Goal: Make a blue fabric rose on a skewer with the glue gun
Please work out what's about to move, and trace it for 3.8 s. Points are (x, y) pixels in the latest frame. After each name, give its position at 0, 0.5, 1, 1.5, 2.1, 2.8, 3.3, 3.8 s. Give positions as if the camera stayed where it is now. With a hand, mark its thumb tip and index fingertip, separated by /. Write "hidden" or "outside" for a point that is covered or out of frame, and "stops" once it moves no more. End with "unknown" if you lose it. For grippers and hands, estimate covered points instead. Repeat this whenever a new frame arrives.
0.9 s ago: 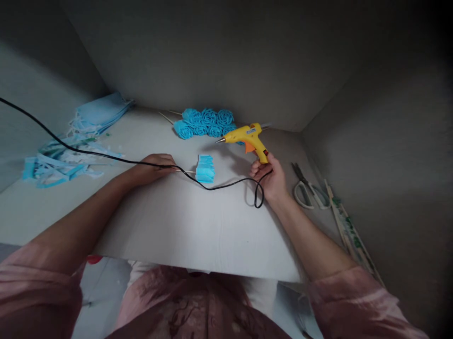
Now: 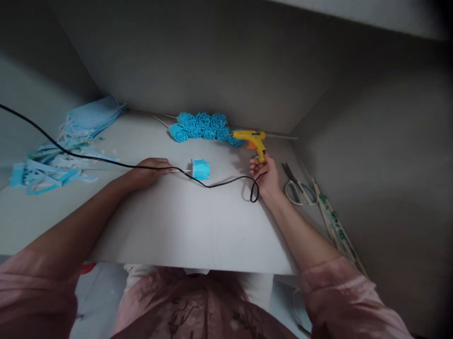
yellow hot glue gun: (253, 138) (252, 151) (242, 170) hidden hidden (245, 164) stops
blue fabric rose on a skewer: (200, 169) (202, 168) (201, 171) (202, 171) (204, 172) (204, 175) (205, 178) (202, 180)
right hand: (264, 148)/(259, 157) (263, 154)/(258, 159) (258, 170)/(260, 172) (215, 155)/(210, 153) (205, 159)/(203, 160) (213, 160)/(208, 157) (211, 161)/(208, 158) (207, 167)/(201, 165)

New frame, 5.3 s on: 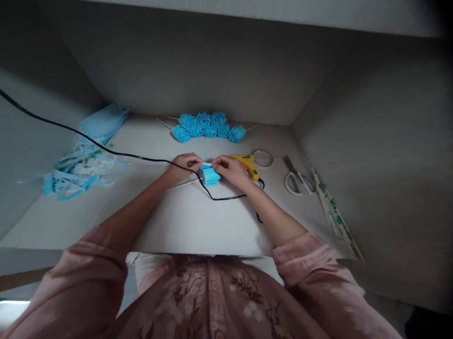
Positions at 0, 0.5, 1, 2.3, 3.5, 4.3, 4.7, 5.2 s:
right hand: (213, 165)/(211, 166) (212, 165)/(212, 167) (210, 166)/(208, 168) (213, 162)/(210, 161) (207, 167)/(204, 169) (215, 160)/(209, 157) (209, 164)/(204, 158) (212, 163)/(204, 156)

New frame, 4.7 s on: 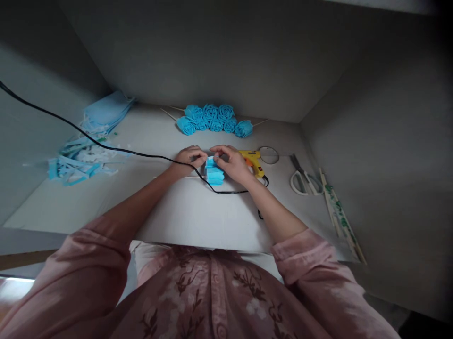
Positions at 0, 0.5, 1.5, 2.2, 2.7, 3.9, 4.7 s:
left hand: (206, 158)/(206, 161) (205, 158)/(206, 160) (208, 160)/(207, 163) (206, 159)/(206, 162) (202, 156)/(205, 157) (106, 147)/(98, 153) (187, 214)/(188, 216)
right hand: (215, 157)/(209, 151) (217, 157)/(209, 149) (211, 158)/(210, 163) (218, 156)/(215, 160) (235, 147)/(230, 148) (229, 147)/(221, 145) (215, 196)/(214, 152)

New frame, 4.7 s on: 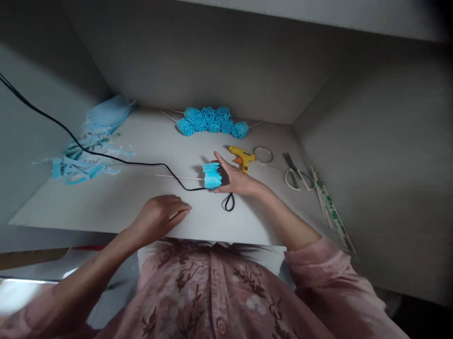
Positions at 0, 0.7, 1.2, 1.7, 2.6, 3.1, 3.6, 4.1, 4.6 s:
blue fabric rose on a skewer: (212, 176) (236, 128) (245, 138) (235, 155) (232, 170) (233, 171) (230, 175) stops
left hand: (188, 208)/(189, 211) (188, 181)/(195, 174) (210, 169)/(215, 177) (206, 171)/(218, 160) (215, 172)/(224, 171) (217, 174)/(228, 171) (215, 172)/(228, 170) (216, 172)/(229, 171) (215, 170)/(220, 174)
right hand: (214, 193)/(213, 151) (244, 127)/(242, 112) (259, 136)/(247, 138) (241, 158)/(233, 147) (235, 159)/(231, 159) (237, 160)/(234, 160) (235, 163)/(226, 162) (234, 165)/(223, 165) (231, 168)/(222, 165)

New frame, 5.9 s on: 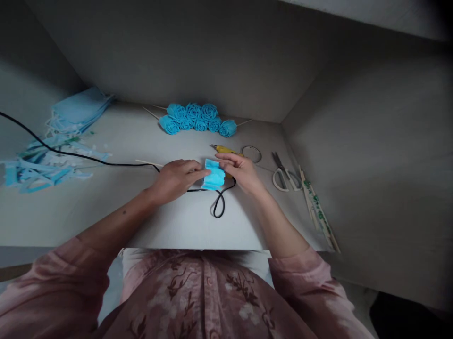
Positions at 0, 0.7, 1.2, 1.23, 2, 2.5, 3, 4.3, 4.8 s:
blue fabric rose on a skewer: (213, 176) (211, 178) (211, 177) (211, 177) (210, 174) (210, 174) (209, 169) (179, 132) (185, 125)
left hand: (200, 173)/(209, 174) (197, 174)/(210, 173) (197, 173)/(209, 173) (198, 173)/(209, 173) (196, 169)/(207, 168) (196, 169)/(205, 170) (195, 165)/(204, 164) (192, 153)/(192, 154) (167, 140)/(173, 117)
right hand: (217, 163)/(213, 156) (218, 167)/(210, 157) (219, 167)/(209, 159) (219, 167)/(209, 160) (222, 169)/(208, 158) (219, 174)/(206, 168) (221, 170)/(216, 151) (191, 141)/(184, 88) (183, 142)/(187, 90)

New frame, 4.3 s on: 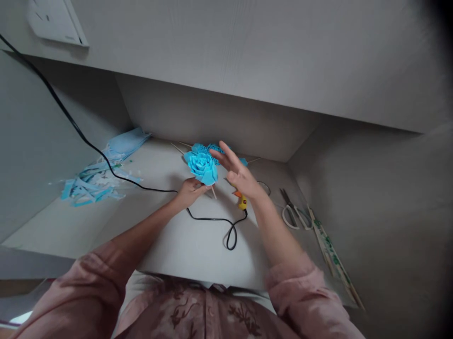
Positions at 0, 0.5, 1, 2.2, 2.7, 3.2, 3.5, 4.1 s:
blue fabric rose on a skewer: (202, 167) (211, 164) (204, 171) (186, 167) (195, 162) (210, 155) (200, 165) (202, 181)
left hand: (212, 185)/(210, 185) (197, 174)/(202, 157) (203, 178)/(199, 157) (196, 172)/(168, 135) (195, 187)/(173, 136) (200, 190)/(178, 138) (209, 182)/(206, 168) (204, 184)/(203, 182)
right hand: (219, 179)/(215, 140) (210, 177)/(216, 141) (205, 179)/(209, 147) (200, 183)/(202, 180) (204, 179)/(208, 178) (210, 174)/(211, 174) (204, 181)/(205, 180) (201, 206)/(201, 149)

